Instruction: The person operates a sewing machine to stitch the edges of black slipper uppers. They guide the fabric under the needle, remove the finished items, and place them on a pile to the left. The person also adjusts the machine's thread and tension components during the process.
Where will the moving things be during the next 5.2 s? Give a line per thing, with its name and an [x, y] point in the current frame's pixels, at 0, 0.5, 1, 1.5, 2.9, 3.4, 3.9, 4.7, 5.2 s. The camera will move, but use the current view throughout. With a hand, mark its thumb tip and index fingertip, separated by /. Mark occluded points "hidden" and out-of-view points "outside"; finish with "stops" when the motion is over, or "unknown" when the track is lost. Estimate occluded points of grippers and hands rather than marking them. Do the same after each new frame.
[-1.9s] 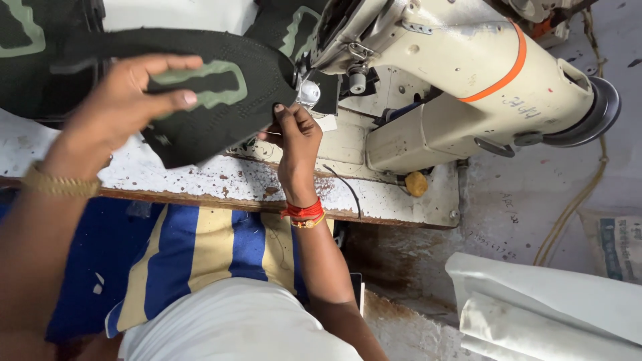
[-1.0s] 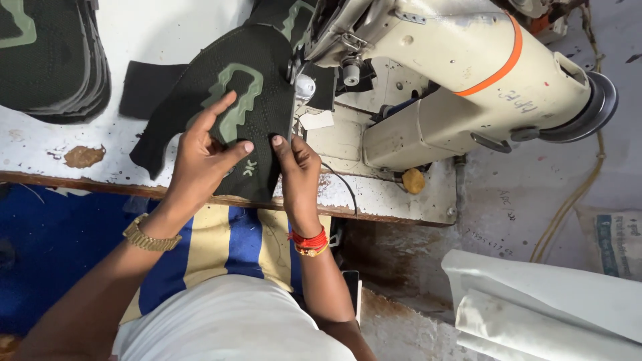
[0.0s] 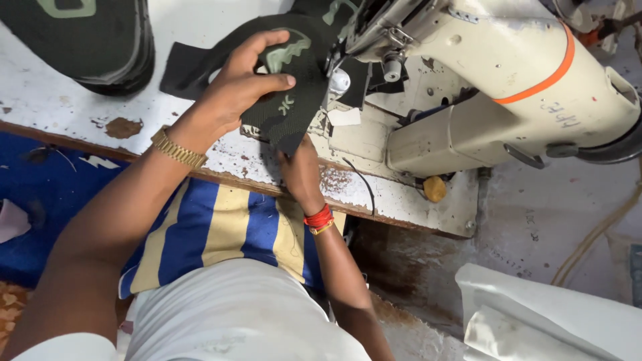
black shoe upper with green trim: [283, 58] [285, 49] [284, 64] [284, 81] [284, 91] [286, 91] [283, 92] [288, 100] [277, 87]
left hand: [291, 83]/[291, 38] [298, 81]/[302, 33] [288, 94]/[294, 52] [290, 113]/[291, 76] [265, 147]/[268, 126] [264, 148]/[266, 130] [260, 150]/[262, 135] [271, 159]/[273, 105] [268, 157]/[268, 96]
right hand: [282, 154]/[287, 131] [212, 122]/[211, 105] [236, 165]/[239, 140] [330, 195]/[341, 178] [309, 159]/[310, 139] [320, 161]/[315, 139] [321, 157]/[319, 133] [333, 173]/[323, 163] [322, 156]/[317, 131]

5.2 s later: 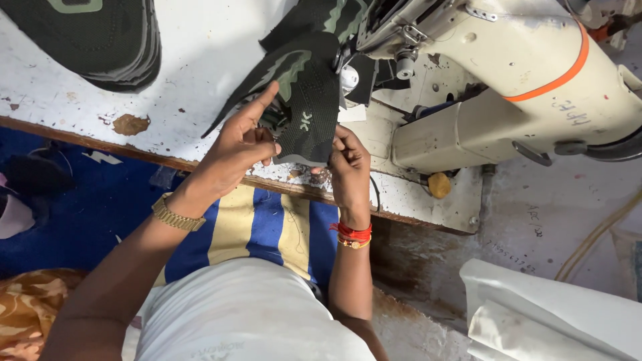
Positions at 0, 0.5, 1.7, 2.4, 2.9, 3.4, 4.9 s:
black shoe upper with green trim: [286, 78] [285, 75] [286, 79] [281, 74] [294, 75] [285, 64] outside
left hand: [277, 151]/[276, 87] [276, 153]/[275, 87] [275, 148]/[277, 92] [284, 138]/[276, 87] [292, 125]/[278, 78] [308, 106]/[304, 61] [331, 30]/outside
right hand: [331, 150]/[326, 124] [333, 144]/[333, 119] [332, 143]/[334, 117] [344, 133]/[329, 118] [328, 134]/[345, 113] [329, 137]/[340, 112] [501, 165]/[533, 148]

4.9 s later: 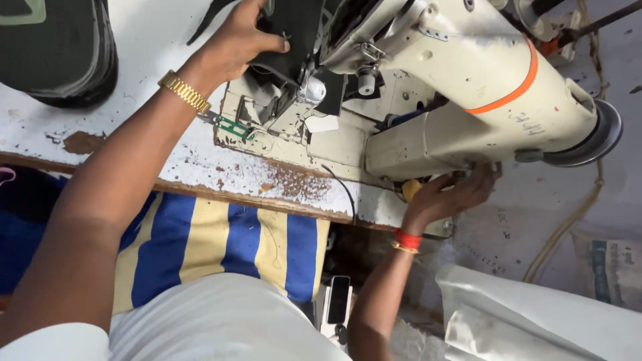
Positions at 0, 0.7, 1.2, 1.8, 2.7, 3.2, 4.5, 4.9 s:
black shoe upper with green trim: [281, 15] [289, 25] [287, 38] stops
black shoe upper with green trim: [20, 10] [20, 10] [20, 10] outside [168, 168] [237, 185] [245, 137] [246, 141]
gray sewing machine lever: [481, 170] [493, 163] stops
left hand: [285, 53]/[294, 3] [306, 64]/[303, 4] [89, 69]/outside [56, 93]/[46, 65] [191, 180]/[146, 130] [272, 143]/[280, 107] [290, 109]/[301, 72] [292, 107]/[299, 74]
right hand: [456, 177]/[482, 161] [291, 173]/[304, 148] [261, 187]/[265, 164] [262, 188]/[263, 168] [214, 144]/[208, 140] [289, 156]/[287, 175] [301, 114]/[292, 125] [317, 90]/[322, 65]

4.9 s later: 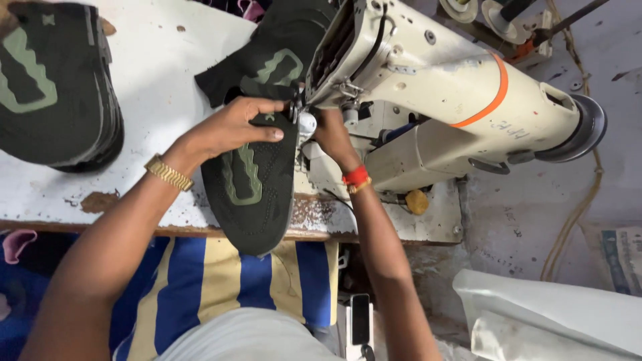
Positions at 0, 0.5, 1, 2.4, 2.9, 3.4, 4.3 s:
black shoe upper with green trim: [278, 68] [288, 59] [292, 73] stops
black shoe upper with green trim: [241, 172] [240, 173] [236, 170] [239, 74] [200, 95] [202, 146] [232, 117]
left hand: [281, 135]/[285, 103] [277, 147]/[281, 115] [262, 155]/[276, 105] [262, 51]/[270, 24] [200, 68]/[198, 28] [199, 160]/[192, 124] [263, 168]/[250, 106]
right hand: [306, 115]/[309, 91] [353, 94]/[343, 92] [281, 159]/[275, 148] [284, 138]/[281, 152] [276, 135]/[271, 141] [275, 136]/[273, 144] [284, 158]/[276, 158]

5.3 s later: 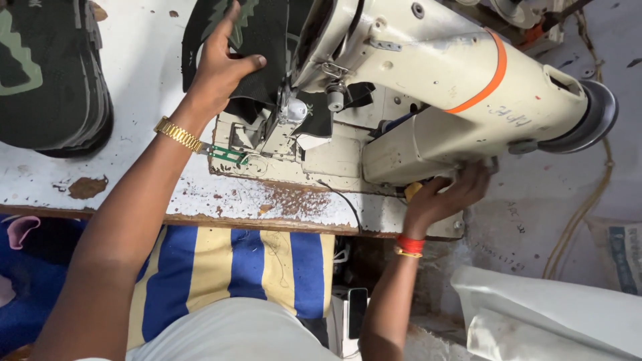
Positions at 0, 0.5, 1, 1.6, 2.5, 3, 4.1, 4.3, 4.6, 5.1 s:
black shoe upper with green trim: [233, 18] [261, 19] [263, 48] [263, 48] [263, 48] [263, 48] [263, 48] [263, 48] [275, 40] [248, 64]
black shoe upper with green trim: [14, 58] [14, 58] [14, 58] outside [217, 216] [227, 198] [232, 165] [233, 166] [240, 164] [230, 165]
gray sewing machine lever: [478, 164] [493, 158] stops
left hand: [262, 60]/[241, 0] [272, 60]/outside [131, 126]/[91, 85] outside [239, 173]/[229, 123] [261, 150]/[267, 112] [273, 125]/[280, 96] [276, 126]/[286, 101] [279, 128]/[281, 99] [256, 148]/[267, 87]
right hand: [448, 179]/[472, 157] [437, 172]/[462, 148] [297, 215]/[296, 189] [228, 230]/[214, 214] [260, 190]/[252, 187] [281, 162]/[279, 179] [318, 107]/[319, 105] [299, 93]/[296, 80] [314, 87]/[322, 71] [283, 143]/[276, 153]

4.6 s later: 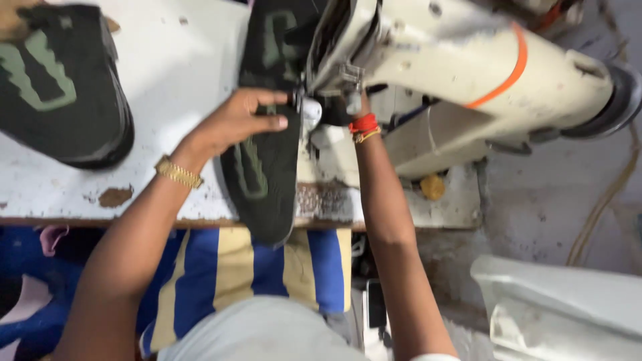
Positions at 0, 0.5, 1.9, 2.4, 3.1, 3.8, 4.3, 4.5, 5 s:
black shoe upper with green trim: [279, 42] [257, 69] [257, 69] [257, 69] [257, 69] [257, 69] hidden hidden hidden
black shoe upper with green trim: [249, 165] [240, 166] [239, 72] [211, 66] [189, 106] [225, 138] [227, 94] [230, 73] [239, 35]
left hand: [286, 128]/[287, 99] [264, 149]/[273, 88] [263, 49]/[265, 23] [212, 35]/[203, 42] [179, 119]/[182, 81] [234, 171]/[214, 130] [259, 151]/[243, 94] [265, 135]/[247, 74] [265, 83]/[244, 28]
right hand: [319, 86]/[326, 70] [290, 143]/[284, 154] [278, 142]/[268, 141] [275, 123]/[268, 133] [274, 118]/[272, 138] [275, 145]/[271, 154] [273, 156]/[275, 175] [283, 145]/[287, 168] [469, 169]/[500, 142]

